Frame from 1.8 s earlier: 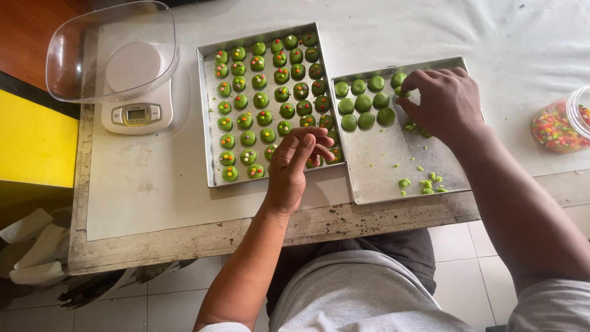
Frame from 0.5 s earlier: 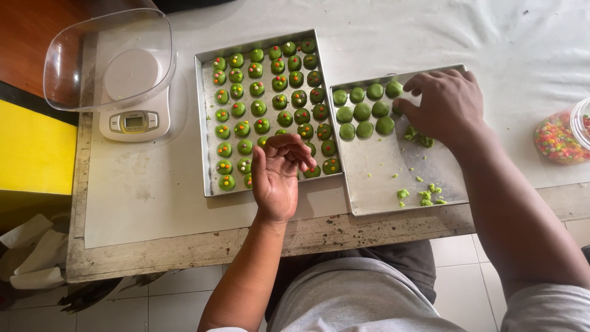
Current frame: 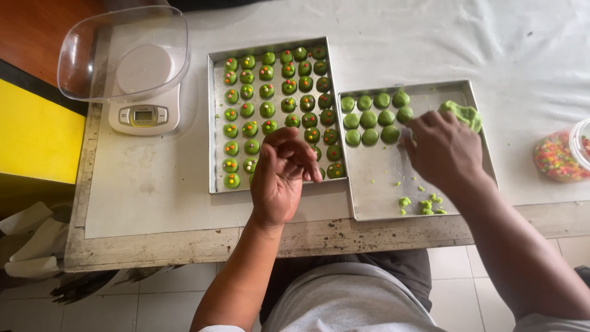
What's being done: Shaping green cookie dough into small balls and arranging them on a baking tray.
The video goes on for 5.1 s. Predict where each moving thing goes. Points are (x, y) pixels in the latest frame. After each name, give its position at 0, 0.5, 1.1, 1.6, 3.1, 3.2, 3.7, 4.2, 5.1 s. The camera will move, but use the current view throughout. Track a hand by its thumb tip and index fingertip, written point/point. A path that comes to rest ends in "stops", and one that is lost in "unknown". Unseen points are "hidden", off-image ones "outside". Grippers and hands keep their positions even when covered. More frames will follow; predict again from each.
small piece of green dough: (421, 148) (421, 148) (421, 148) (421, 148) (421, 148) (418, 181) (413, 162) (408, 160) (413, 179)
left hand: (265, 148)/(296, 134) outside outside outside (380, 198)/(399, 202) (382, 193)/(392, 204) (405, 186)/(404, 150) (408, 169)/(409, 147) (418, 190)/(421, 165)
right hand: (401, 136)/(402, 119) (419, 152)/(416, 145) (425, 180)/(410, 157) (445, 155)/(452, 134) (416, 192)/(417, 161) (411, 196)/(405, 178) (409, 163)/(413, 148) (417, 173)/(414, 151) (425, 184)/(420, 177)

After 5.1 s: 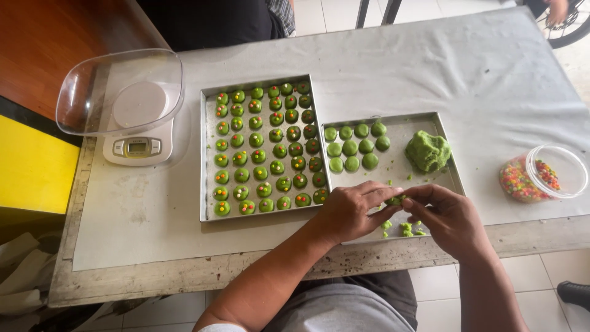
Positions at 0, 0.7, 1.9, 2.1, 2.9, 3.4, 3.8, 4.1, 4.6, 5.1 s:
small piece of green dough: (395, 200) (358, 165) (361, 169) (376, 192) (371, 178) (366, 172) hidden hidden hidden hidden
left hand: (398, 211)/(400, 188) (355, 167)/(359, 156) (363, 177)/(366, 166) (381, 204)/(384, 186) (364, 175)/(373, 156) (371, 177)/(375, 153) (318, 191)/(297, 146) (318, 163)/(319, 125) (314, 136)/(341, 113) (345, 150)/(355, 119)
right hand: (405, 205)/(401, 198) (371, 176)/(365, 171) (399, 197)/(394, 179) (405, 205)/(398, 180) (376, 187)/(377, 181) (368, 163)/(370, 139) (322, 178)/(298, 139) (314, 178)/(292, 141) (317, 170)/(294, 133) (326, 185)/(302, 137)

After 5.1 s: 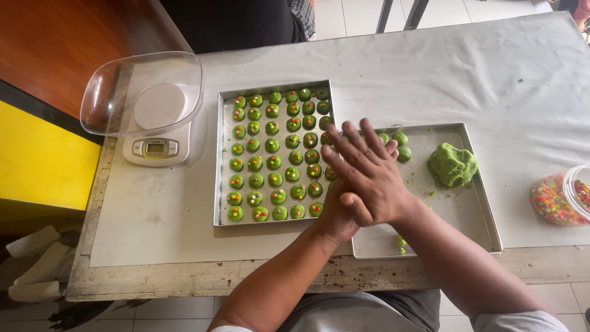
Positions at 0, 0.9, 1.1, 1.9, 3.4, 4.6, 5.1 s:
left hand: (364, 165)/(375, 132) (278, 151)/(324, 120) (275, 152)/(320, 119) (268, 157)/(308, 124) (276, 159)/(319, 129) (262, 162)/(305, 127) (272, 157)/(319, 127)
right hand: (343, 202)/(319, 150) (333, 224)/(311, 194) (335, 196)/(314, 166) (335, 191)/(326, 178) (326, 216)/(301, 186) (325, 216)/(302, 186) (333, 196)/(318, 167)

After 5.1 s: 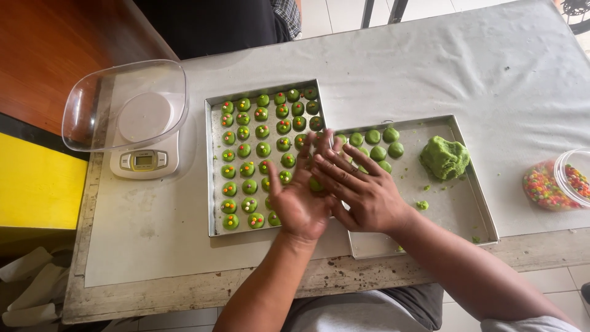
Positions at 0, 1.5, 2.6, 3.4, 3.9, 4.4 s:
small piece of green dough: (316, 184) hidden hidden hidden (305, 190) hidden
left hand: (263, 165)/(309, 132) (273, 158)/(325, 130) (277, 170)/(327, 139) (261, 168)/(295, 137) (266, 161)/(308, 128) (266, 164)/(303, 129)
right hand: (328, 202)/(311, 174) (329, 205)/(306, 175) (325, 217)/(299, 192) (326, 230)/(298, 198) stops

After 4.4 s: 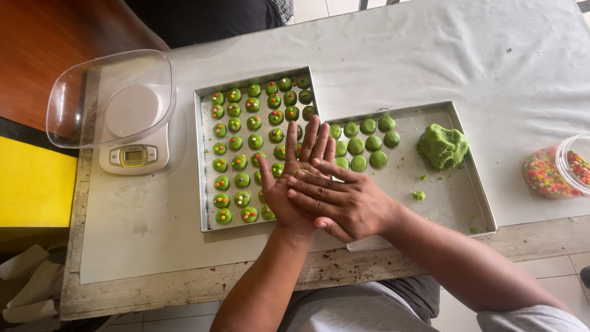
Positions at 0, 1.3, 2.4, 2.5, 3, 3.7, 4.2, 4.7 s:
small piece of green dough: hidden (301, 185) (310, 203) (322, 186) (337, 164) (338, 160) (335, 152) (333, 154)
left hand: (256, 157)/(293, 120) (251, 157)/(301, 118) (249, 161)/(295, 125) (267, 159)/(308, 131) (340, 170)/(339, 153) (330, 161)/(336, 158) (329, 155)/(334, 147) (323, 153)/(325, 144)
right hand: (319, 223)/(288, 194) (322, 212)/(294, 174) (313, 212)/(304, 194) (321, 197)/(317, 175) (332, 166)/(343, 157) (326, 167)/(342, 148) (330, 165)/(334, 133) (337, 161)/(335, 140)

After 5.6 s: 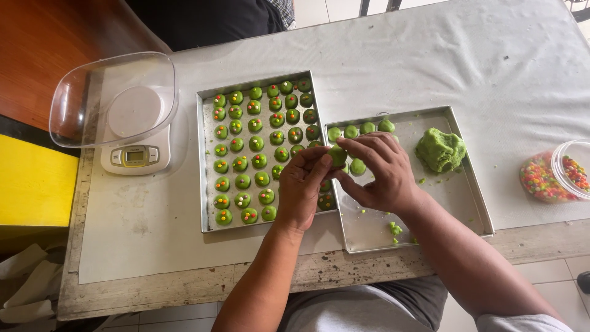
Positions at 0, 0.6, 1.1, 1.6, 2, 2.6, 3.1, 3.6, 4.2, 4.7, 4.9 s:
right hand: (335, 169)/(338, 142) (333, 171)/(333, 143) (332, 171)/(332, 149) (333, 169)/(333, 146) (331, 171)/(337, 143) (336, 166)/(338, 143) (334, 165)/(331, 144) (332, 167)/(330, 145) (328, 171)/(333, 153) (332, 169)/(333, 152) (330, 167)/(340, 149)

